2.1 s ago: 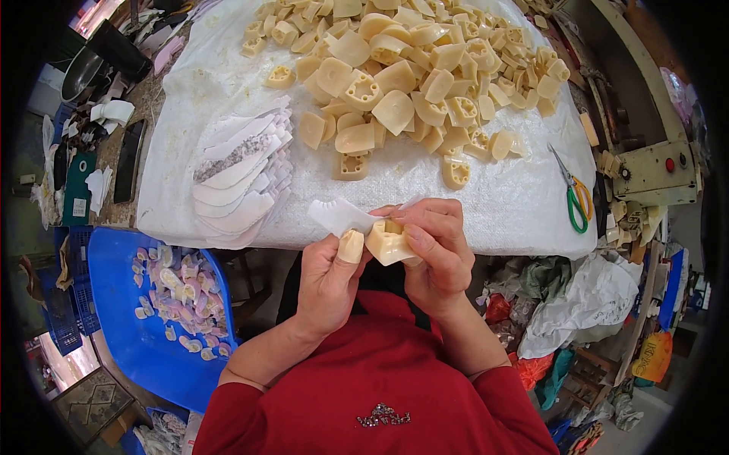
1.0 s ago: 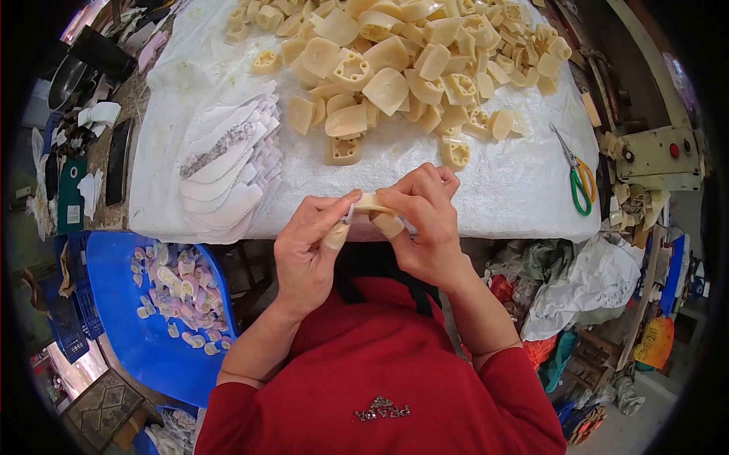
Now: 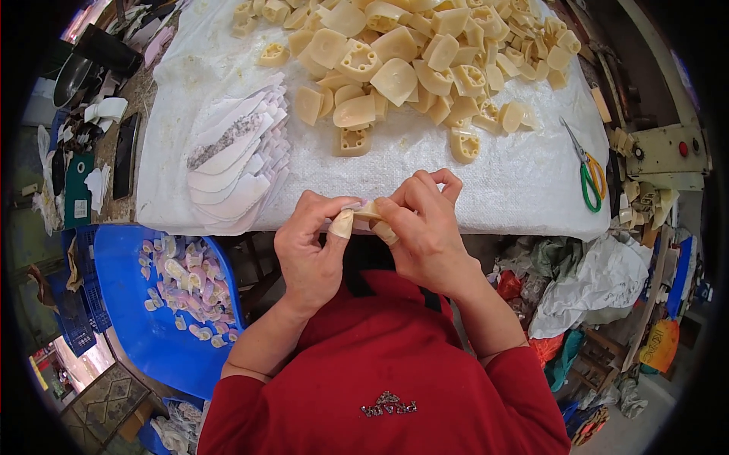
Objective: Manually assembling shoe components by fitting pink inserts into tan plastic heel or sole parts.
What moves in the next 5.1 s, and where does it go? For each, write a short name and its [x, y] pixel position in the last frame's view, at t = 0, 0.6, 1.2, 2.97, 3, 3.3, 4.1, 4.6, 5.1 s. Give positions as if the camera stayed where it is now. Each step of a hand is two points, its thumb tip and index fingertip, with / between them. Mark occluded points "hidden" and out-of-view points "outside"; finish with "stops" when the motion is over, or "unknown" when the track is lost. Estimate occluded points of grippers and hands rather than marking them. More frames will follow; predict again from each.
tan plastic heel block: [368, 212] [384, 220] [388, 232] [396, 245] [395, 241] [384, 216] [390, 209] [392, 226] [401, 248]
pale lilac covering strip: [360, 206] [367, 218] [372, 228] [407, 261] [407, 258] [395, 209] [405, 216] [375, 218] [397, 261]
left hand: [348, 215]/[354, 201] [368, 232]/[366, 209] [388, 232]/[375, 228] [383, 249]/[380, 255] [381, 248]/[380, 253] [385, 224]/[378, 209] [390, 225]/[383, 218] [383, 230]/[394, 176] [387, 241]/[396, 187]
right hand: [388, 226]/[377, 211] [389, 234]/[383, 219] [395, 235]/[384, 224] [402, 248]/[388, 200] [400, 246]/[386, 198] [419, 208]/[403, 173] [427, 231]/[420, 193] [388, 246]/[396, 197] [386, 213]/[379, 218]

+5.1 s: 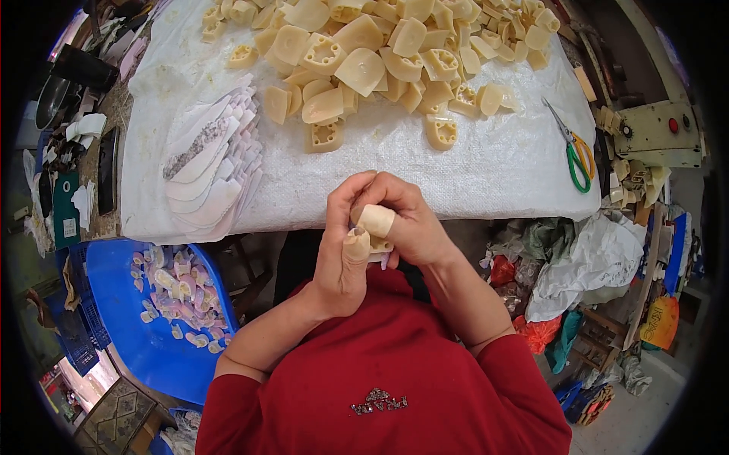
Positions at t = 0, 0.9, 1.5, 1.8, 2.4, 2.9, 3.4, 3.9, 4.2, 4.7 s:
tan plastic heel block: [377, 243] [352, 197] [362, 221] [365, 216] [359, 210] [189, 247] hidden hidden hidden hidden
pale lilac covering strip: [375, 257] [339, 192] [344, 235] [351, 201] [356, 186] [186, 232] hidden hidden hidden hidden
tan plastic heel block: [441, 132] [441, 132] [441, 132] [441, 132] [441, 132] [441, 132] [441, 132] [438, 128] [447, 139] [398, 189]
pink covering strip with gray mottled backing: [199, 146] [199, 146] [199, 146] [199, 146] [199, 146] [199, 146] [199, 146] [326, 185] [325, 175] [333, 177]
left hand: [358, 238]/[369, 180] [340, 221]/[323, 141] [340, 233]/[357, 186] [376, 225]/[350, 191] [372, 211]/[338, 195] [207, 245]/[171, 239] [185, 262]/[170, 248] [301, 184]/[330, 160] [318, 180]/[340, 155] [310, 184]/[341, 161]
right hand: [360, 208]/[354, 214] [364, 204]/[376, 150] [373, 185]/[369, 194] [373, 178]/[365, 183] [373, 188]/[356, 181] [277, 170]/[259, 140] [249, 147]/[216, 143] [418, 148]/[429, 129] [433, 159]/[446, 131] [397, 207]/[417, 167]

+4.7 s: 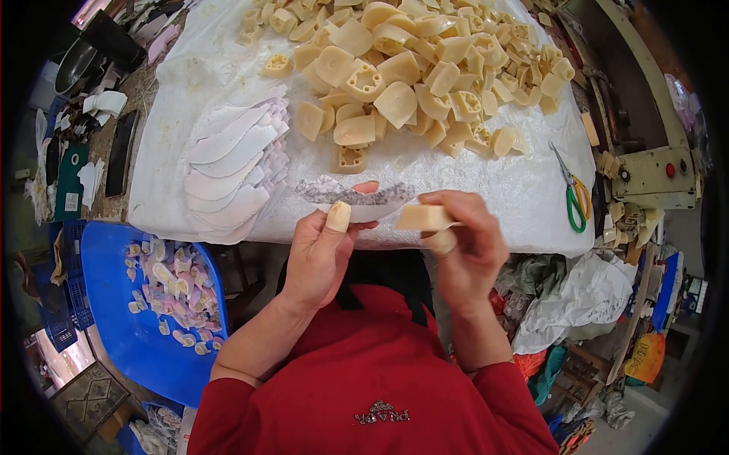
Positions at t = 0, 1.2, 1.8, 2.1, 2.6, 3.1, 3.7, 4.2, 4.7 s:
tan plastic heel block: [423, 218] [370, 217] [380, 234] [383, 246] [359, 218] [395, 241] [398, 258] [386, 236] [399, 237]
pink covering strip with gray mottled backing: [354, 198] [354, 214] [364, 233] [374, 220] [390, 199] [395, 229] [403, 261] [375, 224] [377, 237]
left hand: [338, 202]/[366, 184] [341, 221]/[352, 207] [362, 237]/[365, 221] [377, 241]/[366, 240] [353, 230]/[348, 229] [378, 258]/[381, 257] [382, 261]/[382, 263] [378, 235]/[368, 227] [386, 237]/[380, 231]
right hand: [418, 234]/[443, 201] [391, 234]/[383, 216] [384, 242]/[380, 230] [386, 259]/[373, 250] [394, 252]/[402, 227] [421, 238]/[399, 225] [404, 259]/[391, 216] [401, 230]/[394, 205] [392, 226]/[403, 226]

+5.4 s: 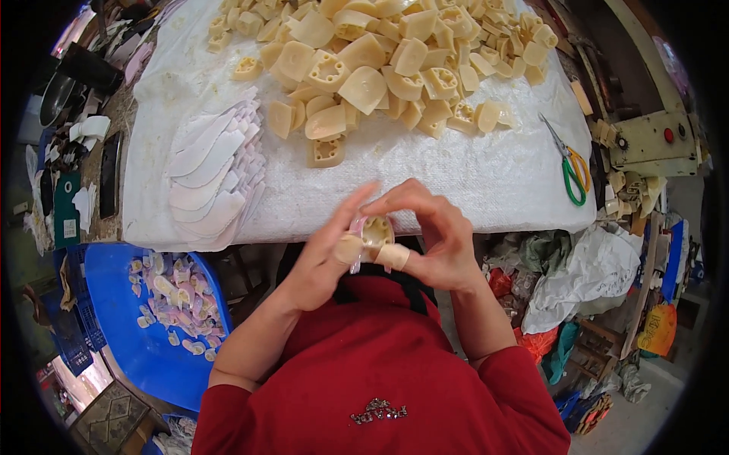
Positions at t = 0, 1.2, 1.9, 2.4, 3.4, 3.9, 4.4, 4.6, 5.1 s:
tan plastic heel block: [376, 231] [362, 219] [370, 212] [360, 227] [368, 222] [224, 259] hidden hidden hidden
pink covering strip with gray mottled backing: [357, 229] [350, 211] [365, 209] [345, 243] [375, 237] [230, 245] hidden hidden hidden
pale lilac covering strip: [202, 148] [202, 148] [202, 148] [202, 148] [202, 148] [202, 148] [202, 148] [194, 158] [268, 206]
left hand: [361, 238]/[369, 184] [355, 221]/[346, 172] [397, 265]/[340, 163] [362, 241]/[360, 197] [384, 218]/[353, 201] [253, 255]/[206, 237] [167, 249]/[146, 233] [222, 211]/[204, 182] [293, 225]/[306, 185]
right hand: [379, 244]/[383, 203] [369, 223]/[350, 195] [373, 207]/[382, 188] [378, 192]/[369, 201] [382, 206]/[366, 190] [313, 188]/[299, 142] [238, 134]/[209, 120] [243, 140]/[212, 135] [331, 202]/[296, 191]

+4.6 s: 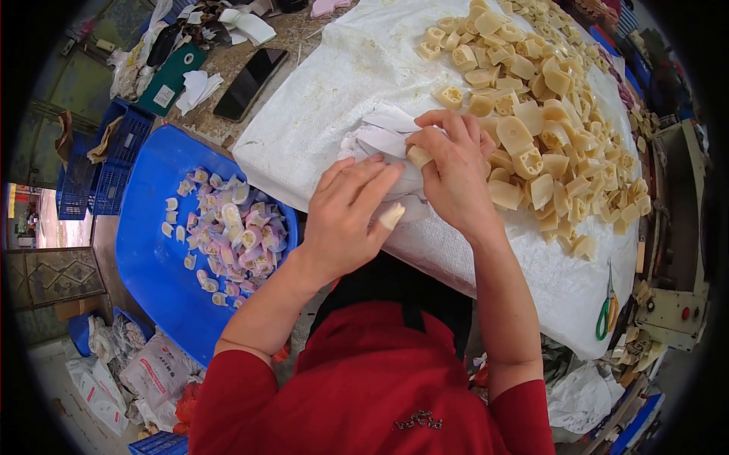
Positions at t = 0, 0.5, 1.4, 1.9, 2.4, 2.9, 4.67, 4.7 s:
tan plastic heel block: [581, 246] [581, 246] [568, 260] [550, 280] [508, 279] [499, 281] [487, 295] [490, 295]
pale lilac covering strip: [385, 141] [451, 234] [472, 243] [472, 242] [471, 238] [467, 247] [482, 289] [477, 288]
left hand: [388, 206]/[398, 173] [467, 261]/[477, 234] [473, 242]/[484, 242] [472, 243]/[483, 242] [480, 257]/[495, 252] [471, 259]/[490, 264] [484, 296]/[475, 290] [486, 298]/[477, 291]
right hand: [435, 160]/[415, 137] [484, 256]/[480, 238] [562, 270]/[571, 267] [542, 294]/[553, 276] [498, 285]/[528, 274] [489, 282]/[517, 277] [477, 301]/[482, 288] [479, 300]/[485, 286]

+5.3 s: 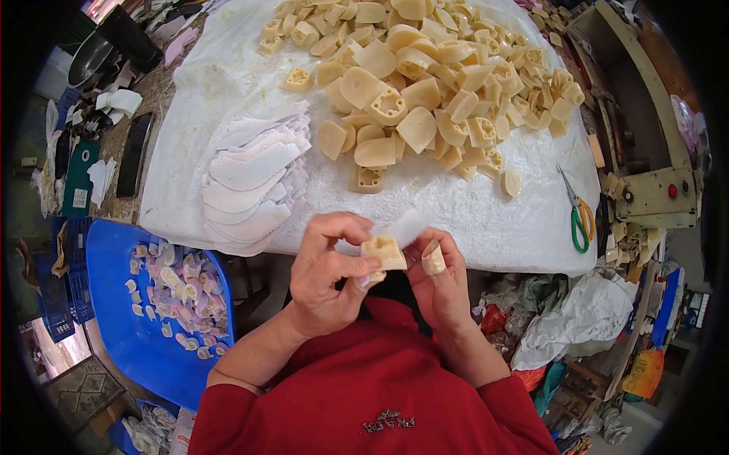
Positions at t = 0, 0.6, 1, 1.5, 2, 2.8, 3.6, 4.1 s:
tan plastic heel block: [384, 253] [399, 249] [400, 268] [390, 247] [399, 248] [394, 258] [392, 263] [381, 238]
pale lilac covering strip: [402, 226] [407, 248] [412, 274] [399, 235] [387, 242] [377, 249] [390, 246] [367, 234]
left hand: [374, 258]/[370, 262] [386, 261]/[390, 260] [389, 270]/[380, 269] [387, 245]/[380, 240] [397, 249]/[390, 244] [394, 265]/[407, 219] [386, 250]/[393, 208] [357, 235]/[372, 190]
right hand: [432, 246]/[413, 232] [418, 255]/[400, 240] [408, 268]/[396, 231] [414, 233]/[400, 208] [397, 237]/[403, 232] [380, 283]/[397, 233] [400, 254]/[376, 235] [394, 239]/[376, 219]

